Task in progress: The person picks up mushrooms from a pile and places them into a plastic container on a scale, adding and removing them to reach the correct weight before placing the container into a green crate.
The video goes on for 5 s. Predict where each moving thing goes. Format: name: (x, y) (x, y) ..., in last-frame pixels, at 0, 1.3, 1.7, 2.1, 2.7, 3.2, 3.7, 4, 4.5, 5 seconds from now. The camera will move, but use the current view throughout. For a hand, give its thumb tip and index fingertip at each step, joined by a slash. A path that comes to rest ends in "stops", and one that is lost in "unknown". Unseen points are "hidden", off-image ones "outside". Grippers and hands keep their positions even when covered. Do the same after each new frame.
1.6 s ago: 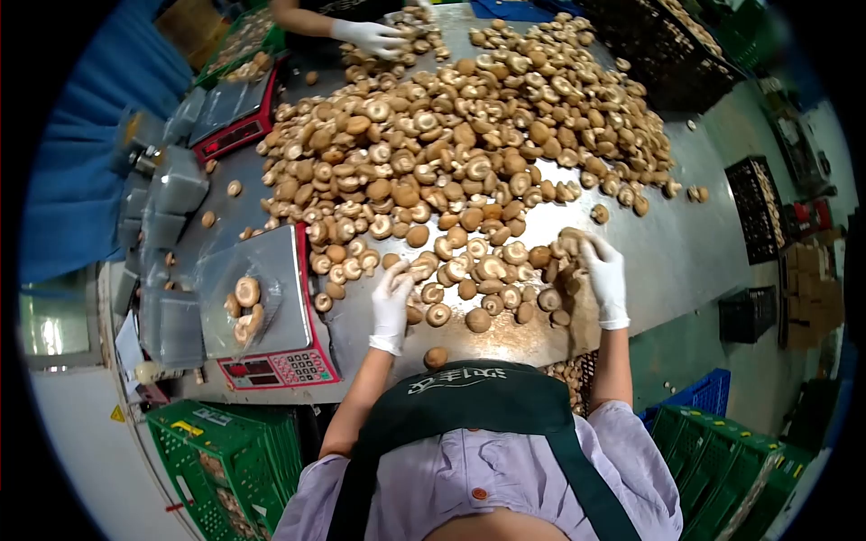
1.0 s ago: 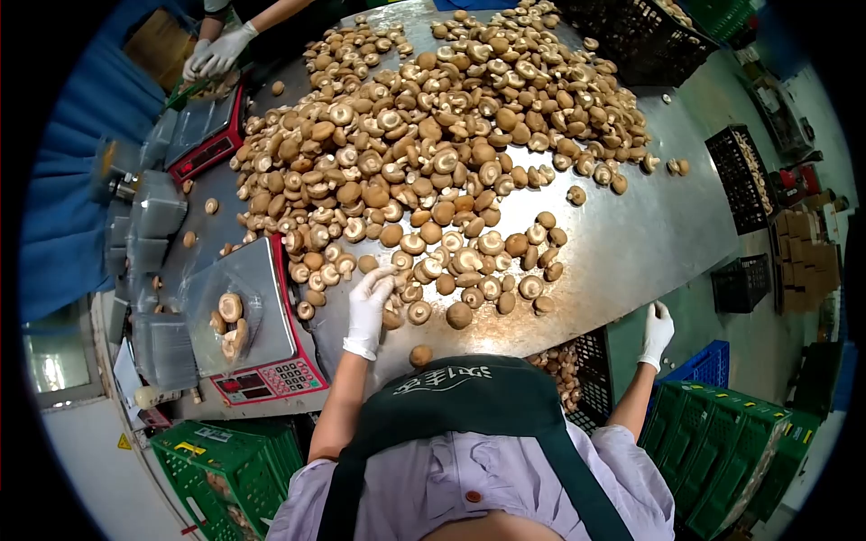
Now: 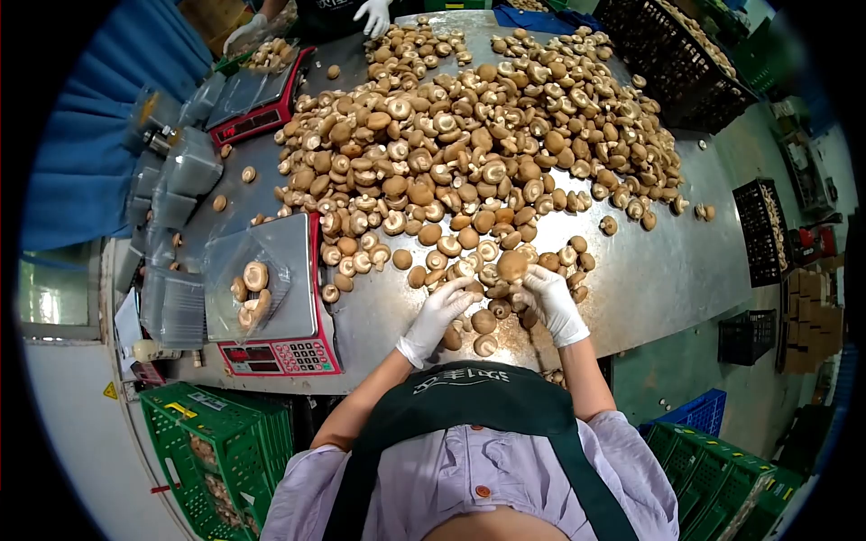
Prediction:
handful of brown mushrooms: (463, 300) (464, 322) (454, 326) (452, 324) (444, 317) (420, 311) (421, 303) (426, 303) (430, 315) (442, 314)
left hand: (468, 295)/(475, 284) (456, 288)/(481, 293) (439, 290)/(471, 297) (433, 282)/(469, 280) (414, 281)/(447, 278) (382, 282)/(433, 268) (384, 276)/(422, 268) (398, 273)/(432, 271) (416, 274)/(452, 278) (422, 275)/(455, 270)
right hand: (521, 274)/(511, 267) (483, 263)/(481, 237) (467, 268)/(465, 236) (491, 282)/(488, 244) (460, 248)/(462, 222) (467, 248)/(468, 237) (509, 189)/(515, 175) (497, 204)/(512, 168) (521, 265)/(527, 237) (489, 294)/(493, 268)

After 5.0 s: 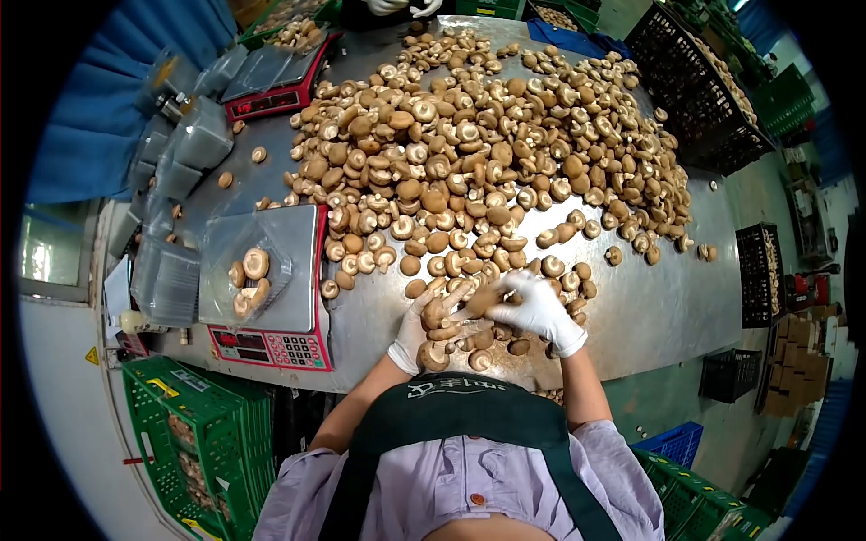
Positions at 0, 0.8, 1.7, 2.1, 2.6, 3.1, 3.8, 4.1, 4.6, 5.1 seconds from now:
handful of brown mushrooms: (441, 325) (434, 315) (236, 268) stops
left hand: (429, 286)/(461, 283) (411, 285)/(450, 282) (241, 273)/(228, 250) (233, 274)/(211, 260) (460, 259)/(443, 222) (453, 329)/(445, 302) (465, 273)/(450, 236) (468, 273)/(460, 246) (408, 255)/(415, 239) (434, 266)/(434, 253)
right hand: (493, 312)/(499, 287) (471, 310)/(476, 292) (531, 255)/(531, 248) (474, 220)/(484, 191) (476, 288)/(471, 262) (517, 240)/(518, 229) (484, 251)/(490, 227) (498, 272)/(497, 253) (495, 172)/(507, 141) (494, 256)/(490, 246)

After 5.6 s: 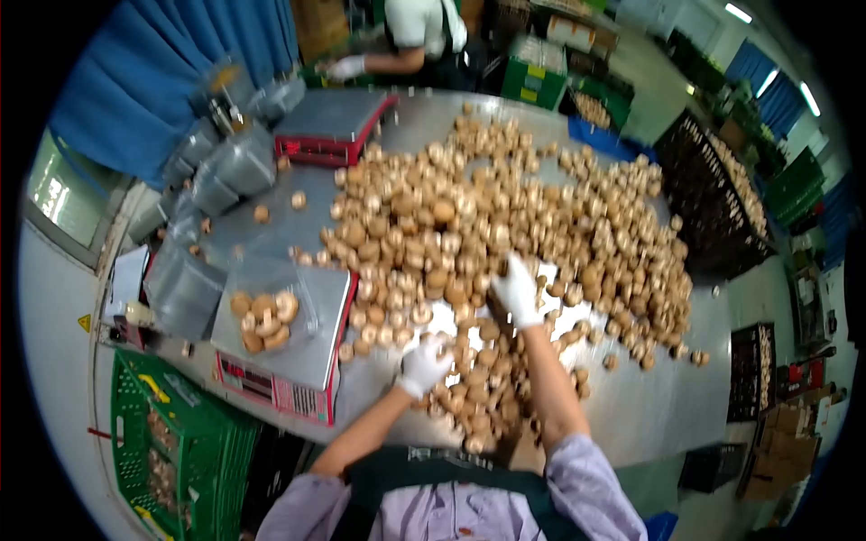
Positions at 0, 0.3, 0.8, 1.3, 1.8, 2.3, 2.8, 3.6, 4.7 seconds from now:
small bunch of brown mushrooms: hidden hidden (522, 382) (540, 434) (619, 497) (619, 480) (475, 427) (394, 428) (388, 424)
left hand: (449, 353)/(449, 341) (452, 351)/(454, 341) (486, 367)/(491, 350) (517, 416)/(524, 392) (465, 391)/(470, 363) (469, 389)/(475, 368) (461, 412)/(474, 411) (403, 421)/(429, 414) (403, 409)/(420, 413)
right hand: (493, 276)/(507, 253) (500, 280)/(509, 269) (525, 375)/(519, 372) (543, 437)/(542, 430) (624, 496)/(622, 496) (636, 477)/(627, 470) (483, 443)/(498, 407) (523, 407)/(545, 393) (448, 404)/(459, 388)

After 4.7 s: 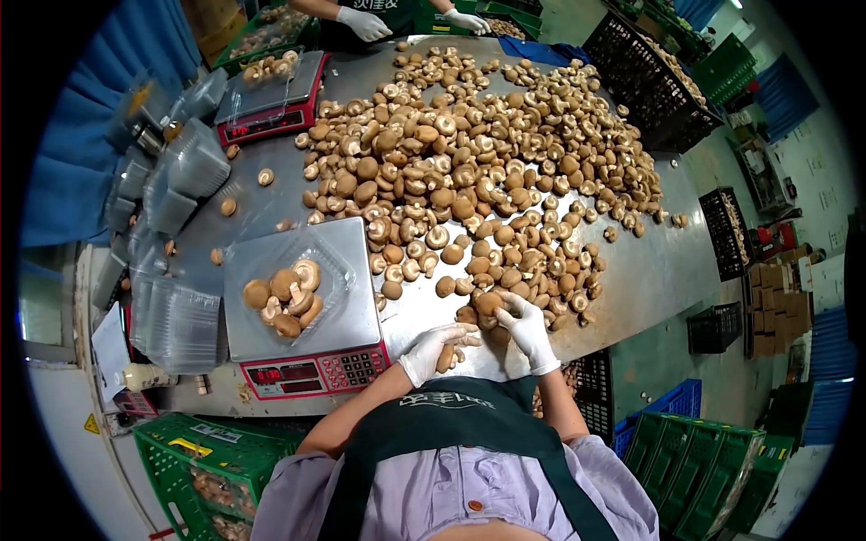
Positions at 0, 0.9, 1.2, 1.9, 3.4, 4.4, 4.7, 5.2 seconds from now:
small bunch of brown mushrooms: (449, 354) (315, 266) (315, 266) (315, 266) hidden hidden hidden hidden
pair of brown mushrooms: hidden hidden hidden (465, 226) (334, 219) (325, 281) stops
left hand: (461, 331)/(475, 329) (229, 283)/(226, 269) (228, 315)/(228, 301) (435, 299)/(448, 298) (317, 300)/(297, 277) (195, 298)/(200, 287) (215, 258)/(224, 249) (237, 317)/(232, 297)
right hand: (498, 310)/(501, 292) (482, 251)/(481, 238) (441, 217)/(449, 190) (466, 228)/(469, 211) (328, 234)/(331, 188) (407, 205)/(400, 196) (399, 208)/(398, 196) (406, 222)/(410, 198)

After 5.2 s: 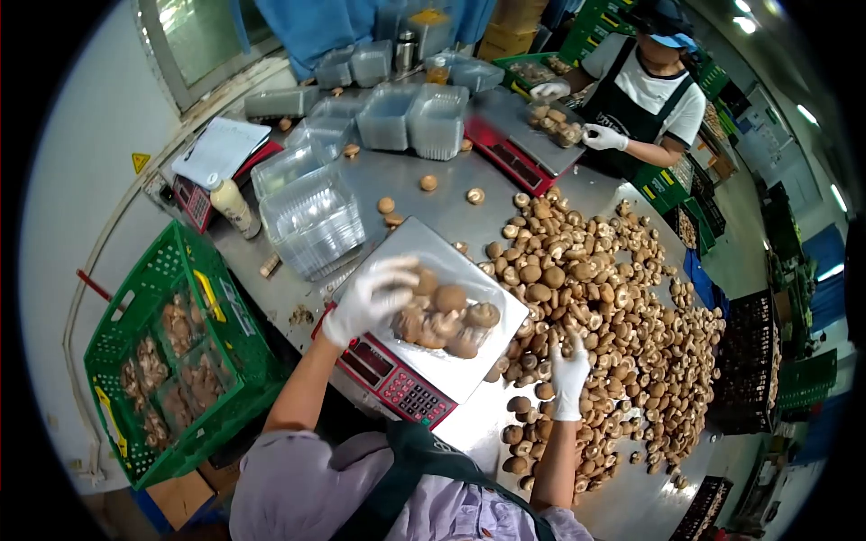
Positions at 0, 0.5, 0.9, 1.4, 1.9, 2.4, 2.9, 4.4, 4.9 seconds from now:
clear plastic clamshell container: (444, 314) (443, 319) (444, 319) (446, 376) (398, 394) (273, 402) (129, 358) hidden hidden
left hand: (405, 293)/(413, 274) (382, 326)/(384, 322) (383, 339)/(382, 328) (401, 361)/(403, 331) (348, 386)/(330, 361) (242, 403)/(256, 378) (115, 347)/(122, 336) (307, 235)/(305, 223) (302, 229)/(303, 221)
right hand: (552, 344)/(567, 330) (484, 359)/(482, 360) (477, 361)/(480, 358) (517, 384)/(520, 377) (468, 384)/(469, 385) (353, 445)/(352, 437) (390, 425)/(387, 425) (544, 435)/(542, 430) (551, 431)/(547, 427)

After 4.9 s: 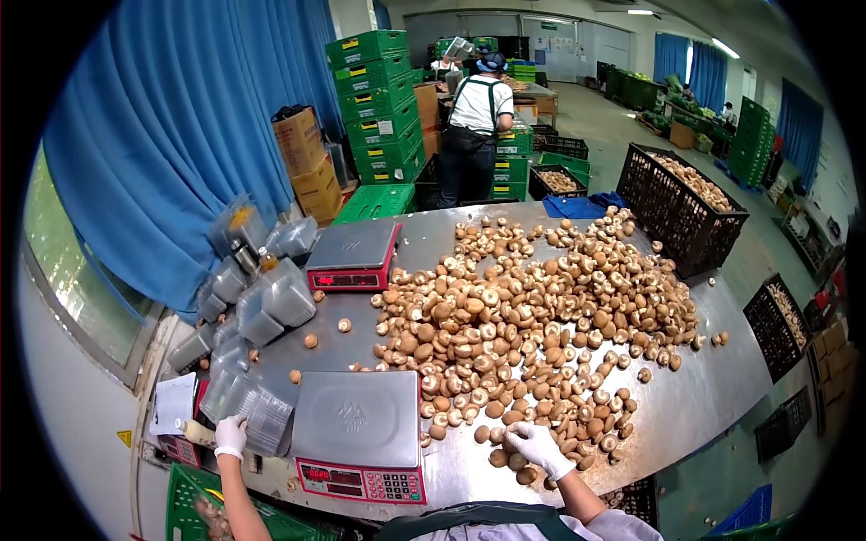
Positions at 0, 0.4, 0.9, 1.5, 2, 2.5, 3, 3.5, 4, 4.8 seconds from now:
clear plastic clamshell container: (260, 417) (258, 409) (219, 367) (370, 416) stops
handful of brown mushrooms: hidden hidden hidden hidden (497, 455) (480, 475) (475, 467) stops
left hand: (245, 423)/(243, 418) (244, 417)/(243, 412) (215, 387)/(213, 379) (392, 447)/(385, 428) (488, 454)/(493, 446) (482, 465)/(495, 456) (478, 453)/(490, 448) (476, 441)/(498, 449) (473, 447)/(494, 458) (469, 444)/(490, 437)
right hand: (507, 435)/(506, 434) (505, 435)/(506, 433) (504, 435)/(503, 434) (487, 475)/(486, 472) (514, 447)/(521, 425) (543, 377)/(544, 362) (529, 391)/(531, 379) (537, 384)/(542, 370) (529, 371)/(538, 359) (520, 391)/(520, 383)

